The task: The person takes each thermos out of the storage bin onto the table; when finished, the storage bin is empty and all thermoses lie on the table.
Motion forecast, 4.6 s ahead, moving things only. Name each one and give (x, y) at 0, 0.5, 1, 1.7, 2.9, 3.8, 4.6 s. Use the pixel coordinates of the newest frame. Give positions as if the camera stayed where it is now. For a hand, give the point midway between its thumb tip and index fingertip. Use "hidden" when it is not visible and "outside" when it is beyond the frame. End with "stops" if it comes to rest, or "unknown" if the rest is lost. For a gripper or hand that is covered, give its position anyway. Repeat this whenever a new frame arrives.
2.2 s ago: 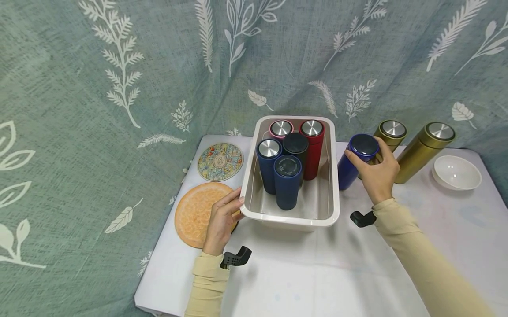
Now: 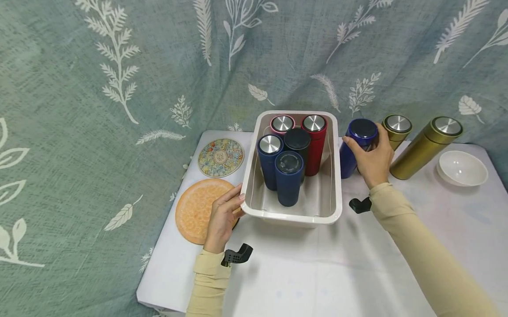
right hand: (345, 131) (346, 130) (345, 131) (348, 131) (337, 140) (297, 161) (284, 165)

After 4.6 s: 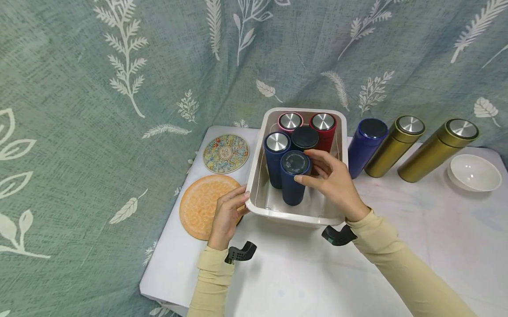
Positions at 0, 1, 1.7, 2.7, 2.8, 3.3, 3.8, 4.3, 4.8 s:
matte navy thermos with black top: (294, 178) (294, 180) (299, 180) (301, 183) (301, 183) (304, 183) (308, 184) (325, 176) (351, 166)
right hand: (291, 164) (285, 171) (289, 172) (288, 177) (289, 177) (292, 177) (296, 174) (317, 164) (350, 151)

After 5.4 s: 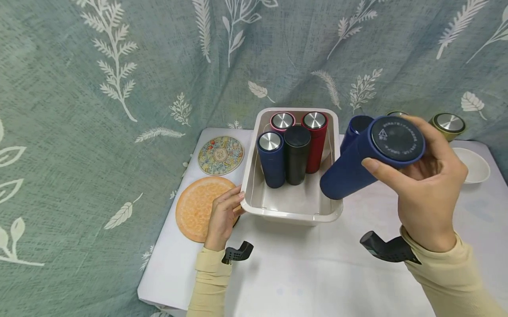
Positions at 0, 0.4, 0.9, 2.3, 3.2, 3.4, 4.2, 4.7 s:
matte navy thermos with black top: (367, 160) (384, 158) (391, 166) (432, 192) (438, 189) stops
right hand: (372, 143) (398, 138) (417, 140) (448, 170) (453, 170) (452, 170) (447, 170) (446, 173)

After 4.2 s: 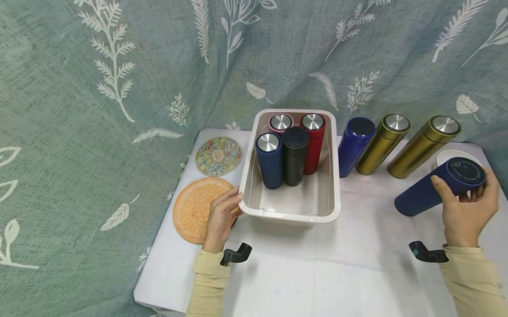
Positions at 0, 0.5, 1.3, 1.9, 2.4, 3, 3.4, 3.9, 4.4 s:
right hand: (443, 172) (441, 174) (437, 179) (473, 172) (456, 144) (389, 118) (361, 115) (324, 123) (304, 131)

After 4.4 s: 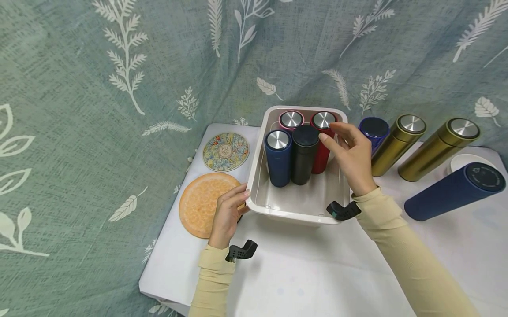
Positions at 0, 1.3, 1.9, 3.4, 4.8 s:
black thermos: (303, 155) (302, 156) (304, 158) (306, 160) (314, 167)
right hand: (316, 130) (298, 138) (296, 140) (296, 147) (303, 150)

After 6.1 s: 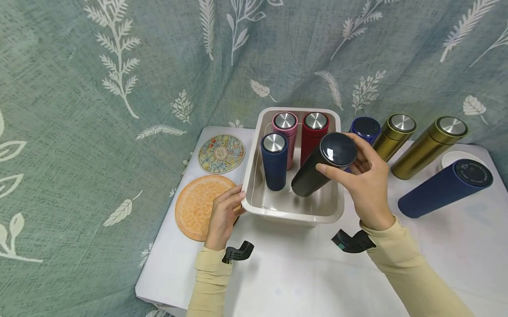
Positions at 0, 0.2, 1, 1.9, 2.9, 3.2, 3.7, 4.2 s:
black thermos: (321, 166) (327, 165) (378, 159) (395, 174) (392, 178) (393, 176) stops
right hand: (321, 151) (330, 150) (382, 140) (392, 151) (393, 156) (395, 157) stops

